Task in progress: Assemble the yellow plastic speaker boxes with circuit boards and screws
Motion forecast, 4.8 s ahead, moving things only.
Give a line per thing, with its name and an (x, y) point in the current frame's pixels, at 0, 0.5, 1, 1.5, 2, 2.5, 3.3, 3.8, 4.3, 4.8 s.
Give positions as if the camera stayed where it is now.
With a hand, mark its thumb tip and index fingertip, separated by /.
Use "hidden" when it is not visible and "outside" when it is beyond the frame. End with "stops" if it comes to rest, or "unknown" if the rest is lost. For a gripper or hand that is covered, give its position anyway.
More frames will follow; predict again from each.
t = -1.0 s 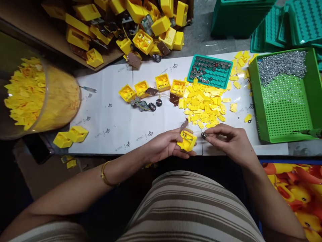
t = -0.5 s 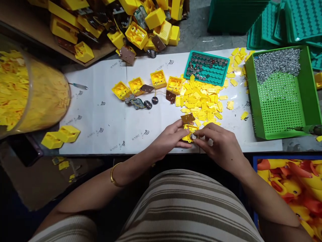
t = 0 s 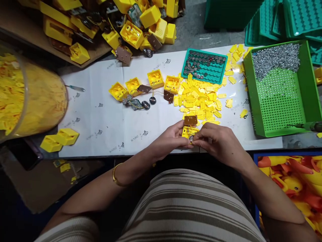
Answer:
yellow plastic speaker box: (190, 134) (192, 142) (187, 132) (188, 131) (190, 134) (190, 134) (190, 136) (190, 140) (192, 137) (192, 133)
small brown and green circuit board: (190, 120) (195, 127) (203, 130) (199, 136) (196, 143) (192, 149) (193, 151) (193, 143) (195, 139) (194, 134)
small round speaker: (192, 139) (194, 146) (192, 140) (191, 135) (193, 137) (193, 138) (193, 140) hidden hidden hidden
left hand: (195, 143)/(198, 123) (199, 151)/(201, 132) (195, 133)/(193, 126) (189, 132)/(194, 123) (192, 140)/(195, 127) (193, 141)/(195, 128) (190, 140)/(195, 129) (194, 145)/(199, 131) (194, 142)/(198, 127) (194, 143)/(197, 125)
right hand: (195, 142)/(194, 142) (204, 131)/(196, 121) (201, 134)/(203, 122) (199, 145)/(189, 142) (200, 147)/(193, 148) (199, 150)/(194, 152) (198, 152)/(192, 150) (201, 142)/(194, 135) (201, 137)/(197, 134) (201, 134)/(198, 132)

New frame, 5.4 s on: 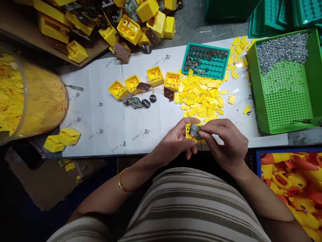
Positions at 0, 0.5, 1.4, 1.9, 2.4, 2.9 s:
yellow plastic speaker box: (193, 131) (193, 134) (195, 125) (213, 121) (246, 135) (247, 131)
small brown and green circuit board: (195, 130) (194, 135) (195, 125) (213, 121) (246, 135) (247, 131)
left hand: (198, 142)/(199, 125) (196, 144)/(198, 124) (196, 127)/(201, 117) (217, 122)/(216, 114) (254, 135)/(248, 129) (255, 131)/(250, 127)
right hand: (204, 133)/(200, 130) (201, 135)/(195, 134) (208, 133)/(205, 126) outside outside outside

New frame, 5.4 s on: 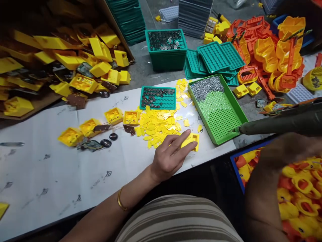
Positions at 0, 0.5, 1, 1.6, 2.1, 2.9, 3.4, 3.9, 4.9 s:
yellow plastic speaker box: (191, 141) (180, 143) (156, 140) (143, 130) (137, 127) (136, 128) (140, 131) stops
left hand: (186, 150)/(195, 144) (176, 156)/(176, 138) (157, 134)/(164, 132) (141, 126)/(150, 123) (135, 124)/(142, 120) (136, 125)/(141, 119) (145, 129)/(151, 123) (141, 128)/(148, 124) (140, 126)/(147, 122)

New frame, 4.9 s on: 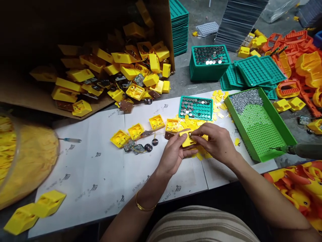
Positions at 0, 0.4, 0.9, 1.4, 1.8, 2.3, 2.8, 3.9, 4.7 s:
yellow plastic speaker box: (187, 138) (187, 140) (193, 141) (186, 135) (188, 135) (197, 144) (196, 140) (201, 149) (242, 157)
grey electric screwdriver: (308, 151) (308, 151) (308, 151) (308, 151) (308, 151) (308, 151) (308, 151) (308, 151) outside
flat yellow battery cover: hidden hidden hidden hidden hidden hidden (215, 122) (200, 146) (242, 155)
left hand: (187, 134)/(190, 130) (191, 137)/(193, 132) (199, 144)/(200, 137) (181, 131)/(188, 124) (184, 132)/(189, 123) (201, 147)/(197, 137) (193, 139)/(194, 130) (198, 144)/(201, 139) (250, 157)/(244, 153)
right hand: (194, 136)/(193, 136) (195, 139)/(194, 140) (197, 145)/(195, 135) (200, 136)/(199, 135) (192, 143)/(190, 137) (207, 142)/(203, 143) (212, 126)/(208, 123) outside outside/(318, 115)

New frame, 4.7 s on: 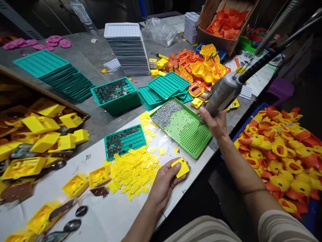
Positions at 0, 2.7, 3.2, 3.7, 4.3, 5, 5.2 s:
yellow plastic speaker box: (180, 167) outside hidden hidden hidden hidden hidden
yellow plastic speaker box: (18, 238) (18, 238) outside outside outside outside outside
small brown and green circuit board: outside outside outside outside outside outside (106, 240)
small round speaker: (72, 225) (72, 225) (72, 225) (72, 225) (100, 218) (129, 210) (136, 208)
grey electric screwdriver: (223, 94) (202, 147) hidden hidden hidden hidden hidden
left hand: (183, 164)/(184, 160) outside outside outside outside outside/(114, 241) outside/(131, 225)

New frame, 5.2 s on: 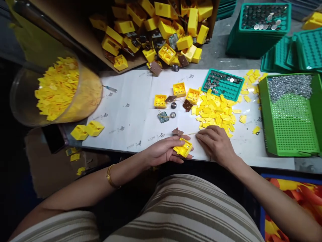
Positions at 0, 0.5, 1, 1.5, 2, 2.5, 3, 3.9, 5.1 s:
yellow plastic speaker box: (183, 148) (189, 143) (193, 140) (197, 139) (196, 137) (199, 145) (196, 143) (198, 139) (199, 143)
small brown and green circuit board: (178, 132) (181, 128) (185, 125) (196, 121) (197, 121) (208, 130) (209, 134) (196, 155) (199, 154)
small round speaker: (197, 134) (201, 134) (205, 131) (201, 143) (200, 142) (204, 150) hidden hidden (204, 145)
left hand: (186, 143)/(190, 139) (187, 142)/(193, 135) (191, 137)/(196, 131) (198, 138)/(204, 129) (202, 147)/(200, 131) (206, 155)/(204, 143) (205, 143)/(205, 139) (203, 140)/(203, 133) (201, 151)/(205, 138)
right hand: (200, 140)/(195, 136) (201, 135)/(200, 132) (205, 134)/(203, 131) (202, 143)/(199, 142) (206, 147)/(198, 147) (210, 133)/(206, 128) (211, 135)/(209, 136) (202, 160)/(195, 159) (210, 156)/(203, 153)

